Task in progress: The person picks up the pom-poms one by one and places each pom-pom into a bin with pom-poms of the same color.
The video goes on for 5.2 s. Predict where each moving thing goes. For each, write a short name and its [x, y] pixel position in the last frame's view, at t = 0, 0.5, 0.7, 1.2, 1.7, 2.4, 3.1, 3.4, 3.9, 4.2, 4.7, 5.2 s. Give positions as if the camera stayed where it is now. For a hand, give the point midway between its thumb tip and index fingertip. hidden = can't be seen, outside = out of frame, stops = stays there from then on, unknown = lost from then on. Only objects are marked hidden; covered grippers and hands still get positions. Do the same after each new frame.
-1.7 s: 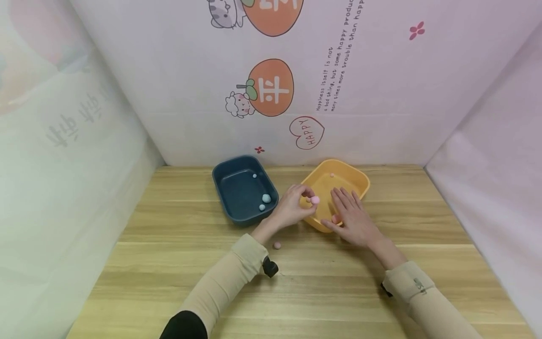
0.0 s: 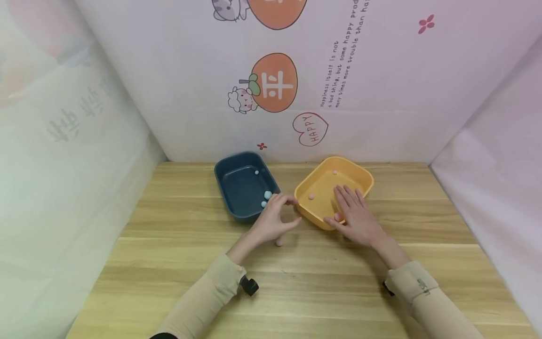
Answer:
pink pom-pom: [279, 243] [279, 243] [279, 243] [279, 243] [278, 243] [279, 242] [288, 228] [293, 221] [300, 205] [305, 199] [309, 196] hidden
left hand: [304, 212] [294, 226] [288, 232] [282, 241] [284, 245] [284, 242] [294, 228] [300, 222] [306, 207] [311, 201] [316, 197] [317, 195]

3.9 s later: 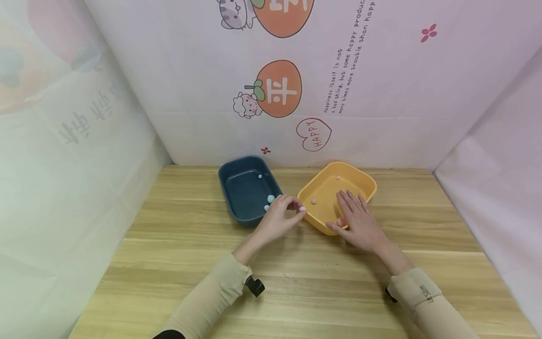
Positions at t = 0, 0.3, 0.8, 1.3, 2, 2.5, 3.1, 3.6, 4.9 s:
pink pom-pom: [302, 209] [307, 203] [312, 200] hidden hidden hidden hidden hidden hidden
pink pom-pom: [281, 217] [281, 217] [281, 217] [281, 217] [281, 217] [281, 217] [281, 217] hidden [285, 228]
left hand: [309, 211] [314, 205] [319, 201] [320, 199] [306, 206] [295, 219] [287, 221] [288, 222] [292, 228]

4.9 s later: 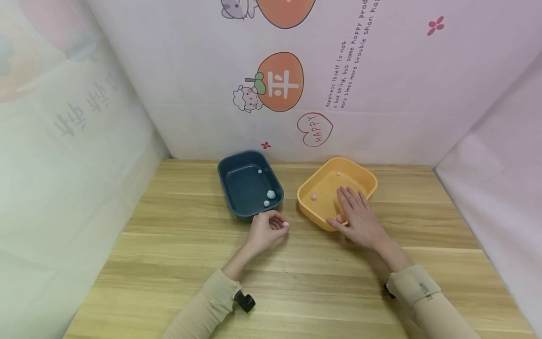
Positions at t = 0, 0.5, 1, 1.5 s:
pink pom-pom: [285, 224] [294, 215] [307, 207] [317, 197]
left hand: [292, 225] [301, 216] [314, 208] [325, 199]

